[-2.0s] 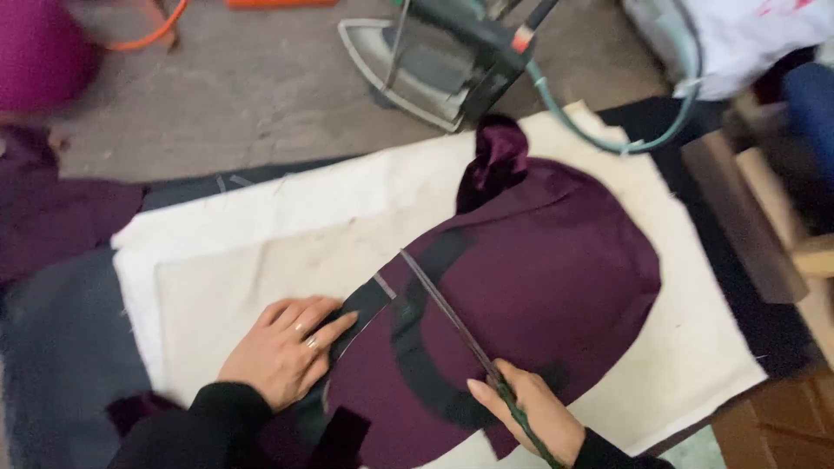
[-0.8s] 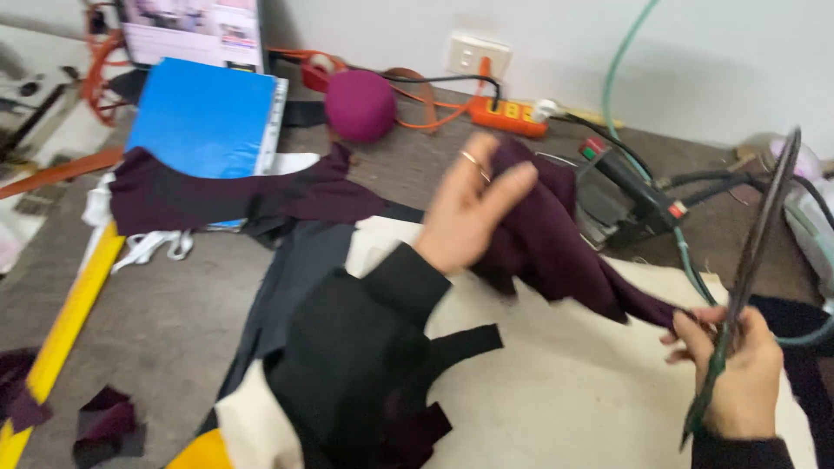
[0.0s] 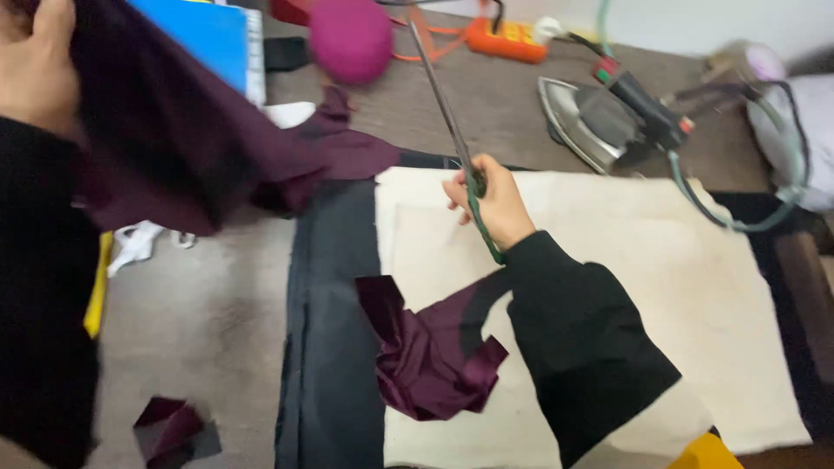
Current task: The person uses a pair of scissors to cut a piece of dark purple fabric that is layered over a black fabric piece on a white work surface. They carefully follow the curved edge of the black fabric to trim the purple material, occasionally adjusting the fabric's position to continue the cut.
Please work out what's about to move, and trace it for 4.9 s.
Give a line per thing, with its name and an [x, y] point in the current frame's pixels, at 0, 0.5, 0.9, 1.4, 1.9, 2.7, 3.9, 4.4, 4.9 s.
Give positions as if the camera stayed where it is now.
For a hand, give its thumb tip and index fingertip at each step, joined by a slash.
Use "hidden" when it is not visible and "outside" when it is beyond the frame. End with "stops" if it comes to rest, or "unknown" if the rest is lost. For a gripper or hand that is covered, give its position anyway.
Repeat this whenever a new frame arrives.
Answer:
large green-handled scissors: [465, 163] [520, 235] [589, 239] [828, 188] [640, 307] [604, 263] [664, 386] [679, 416] [668, 421]
large purple fabric piece with black interfacing: [176, 130] [231, 167] [231, 167] [231, 167] [231, 167] [231, 167] hidden hidden hidden
smaller purple fabric piece with velvet tab: [430, 354] [429, 323] [509, 328] [713, 270] [535, 254] [509, 261] [462, 237] [488, 249] [498, 247]
black U-shaped fabric strip: [476, 310] [484, 281] [539, 291] [786, 236] [552, 287] [544, 306] [521, 292] [510, 286] [521, 291]
left hand: outside [488, 368]/[474, 326] [490, 343]/[485, 325] [540, 268]/[553, 258] [480, 388]/[497, 376] [454, 249]/[446, 247] [520, 254]/[519, 231] [579, 366]/[583, 352] [593, 373]/[608, 353]
right hand: [445, 183]/[463, 184] [517, 261]/[531, 248] [571, 261]/[576, 246] [760, 218]/[782, 207] [625, 330]/[641, 325] [606, 284]/[609, 278] [668, 406]/[682, 414] [689, 431]/[684, 447] [694, 423]/[661, 415]

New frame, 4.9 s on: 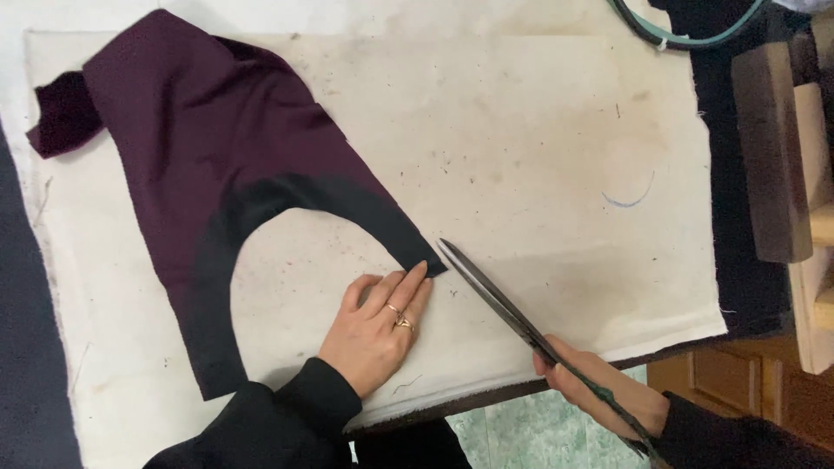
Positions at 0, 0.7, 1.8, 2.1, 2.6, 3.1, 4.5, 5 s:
large green-handled scissors: [540, 344] [516, 344] [506, 348] [513, 349] [504, 332] [495, 313] [492, 286] [488, 269]
black U-shaped fabric strip: [274, 194] [276, 193] [278, 192] [275, 195] [278, 193] [272, 195] [265, 202] [259, 206]
left hand: [410, 305]/[430, 275] [416, 322]/[430, 299] [399, 296]/[407, 272] [399, 300]/[407, 274] [396, 297]/[404, 271] [395, 297]/[405, 271] [311, 270]/[324, 240] [368, 276]/[372, 237]
right hand: [572, 344]/[532, 337] [517, 359]/[502, 374] [499, 365]/[498, 387] [543, 353]/[496, 345] [496, 344]/[514, 368] [489, 325]/[487, 345] [486, 301]/[514, 323] [487, 284]/[508, 304]

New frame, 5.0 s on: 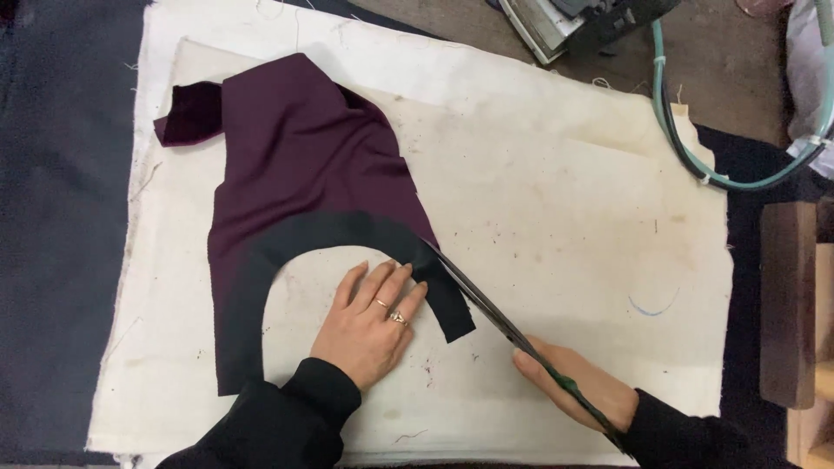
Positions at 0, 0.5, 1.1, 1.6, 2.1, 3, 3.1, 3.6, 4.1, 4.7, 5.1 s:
large green-handled scissors: [519, 339] [517, 321] [515, 289] [507, 262] [499, 251] [466, 208] [465, 208] [466, 199] [449, 192] [420, 171] [382, 151]
black U-shaped fabric strip: [332, 229] [326, 229] [315, 230] [309, 232] [309, 228] [290, 236] [290, 237] [281, 240] [282, 243] [279, 244] [274, 247]
left hand: [408, 317]/[423, 282] [412, 315]/[422, 285] [403, 306]/[412, 269] [400, 295]/[401, 255] [402, 297]/[400, 257] [398, 297]/[396, 260] [400, 298]/[396, 260] [380, 287]/[367, 252] [367, 279]/[344, 250] [368, 284]/[345, 253] [362, 285]/[344, 256]
right hand: [516, 354]/[529, 377] [514, 335]/[536, 365] [514, 305]/[540, 321] [508, 277]/[533, 289] [502, 272]/[530, 280] [469, 229]/[501, 226] [469, 229]/[499, 225] [474, 215]/[506, 212] [448, 206]/[484, 193] [426, 188]/[457, 166] [392, 171]/[422, 149]

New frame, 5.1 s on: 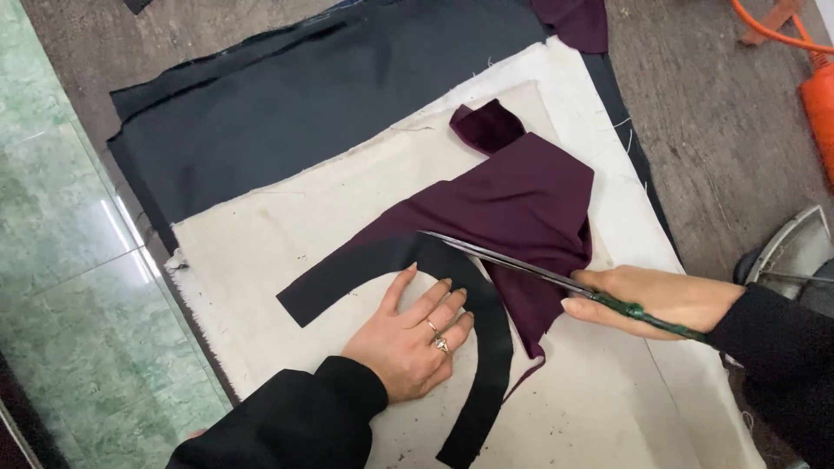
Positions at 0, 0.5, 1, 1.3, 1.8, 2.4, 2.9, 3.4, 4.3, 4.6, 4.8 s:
large green-handled scissors: [573, 285] [577, 272] [580, 248] [594, 256] [559, 250] [539, 235] [533, 231] [515, 227] [481, 224] [477, 219] [460, 220]
left hand: [458, 352]/[470, 319] [456, 352]/[468, 319] [454, 353]/[467, 320] [444, 326]/[447, 287] [321, 264]/[313, 263] [375, 318]/[380, 276] [376, 318]/[378, 276] [375, 319]/[379, 275] [376, 319]/[376, 277] stops
right hand: [567, 308]/[600, 318] [566, 295]/[606, 297] [577, 276]/[592, 265] [601, 285]/[599, 288] [565, 278]/[587, 287] [541, 267]/[566, 264] [531, 257]/[563, 255] [516, 256]/[547, 247] [482, 253]/[512, 237] [476, 250]/[510, 226] [459, 257]/[488, 223]

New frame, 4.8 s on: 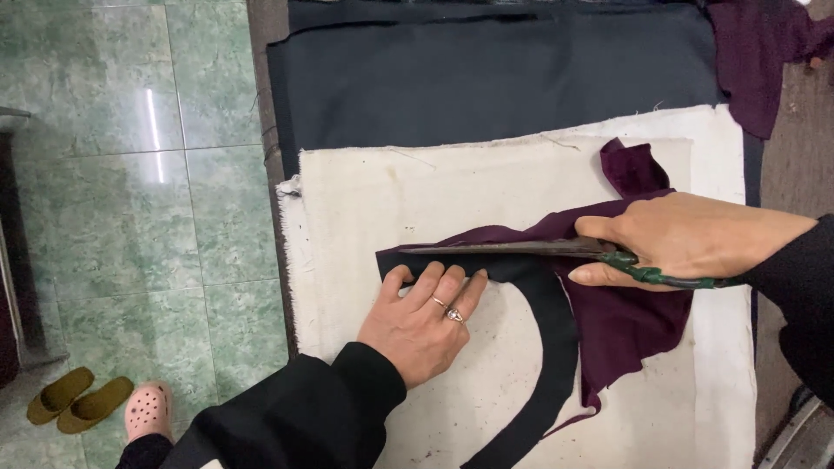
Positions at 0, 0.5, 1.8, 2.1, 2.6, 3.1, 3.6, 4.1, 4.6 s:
large green-handled scissors: [586, 249] [581, 247] [558, 241] [550, 240] [639, 304] [607, 425] [583, 382] outside outside
smaller purple fabric piece with velvet tab: [619, 293] [619, 293] [619, 293] [619, 293] [619, 293] [641, 277] [659, 294] [620, 266] [633, 278]
black U-shaped fabric strip: [526, 271] [526, 273] [526, 274] [527, 273] [540, 276] [539, 285] stops
thin purple fabric trimmings: hidden hidden hidden hidden hidden hidden [488, 231] [495, 380] [482, 426]
left hand: [462, 313]/[479, 273] [458, 313]/[480, 274] [461, 313]/[478, 274] [463, 313]/[478, 274] [466, 312]/[486, 274] [510, 221]/[490, 226] [485, 228]/[480, 225] [563, 443]/[553, 426] [512, 443]/[491, 438]
right hand: [575, 284]/[611, 262] [577, 281]/[617, 249] [552, 278]/[590, 241] [543, 274]/[579, 236] [623, 334]/[644, 343] [631, 448]/[572, 454] [596, 399]/[560, 436] outside outside

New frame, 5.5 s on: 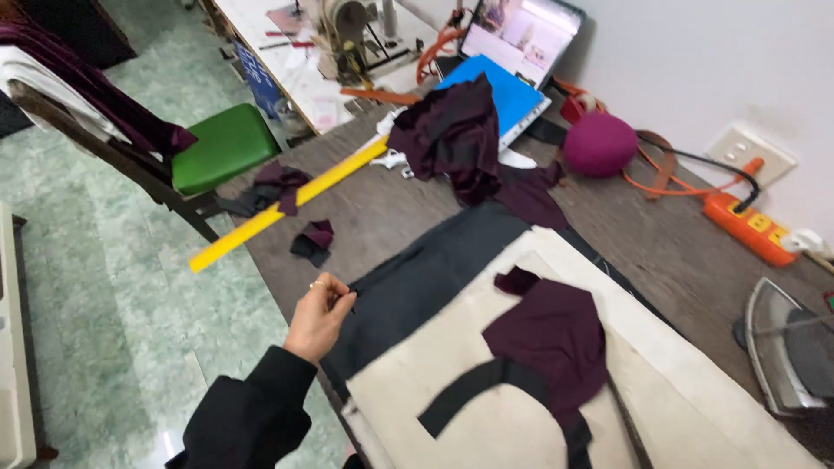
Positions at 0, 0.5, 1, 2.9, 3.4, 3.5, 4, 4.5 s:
large green-handled scissors: hidden hidden outside hidden hidden hidden outside [605, 366]
smaller purple fabric piece with velvet tab: [554, 336] [554, 336] [554, 336] [554, 336] [554, 312] [535, 304] [446, 123] [430, 132]
thin purple fabric trimmings: [349, 294] [283, 173] hidden hidden hidden hidden hidden hidden
left hand: [350, 298]/[344, 298] [287, 178]/[283, 175] [297, 206]/[294, 204] [493, 326]/[500, 292] [531, 340]/[549, 326] [509, 301]/[534, 296] [431, 105]/[454, 99] [396, 193]/[406, 177]

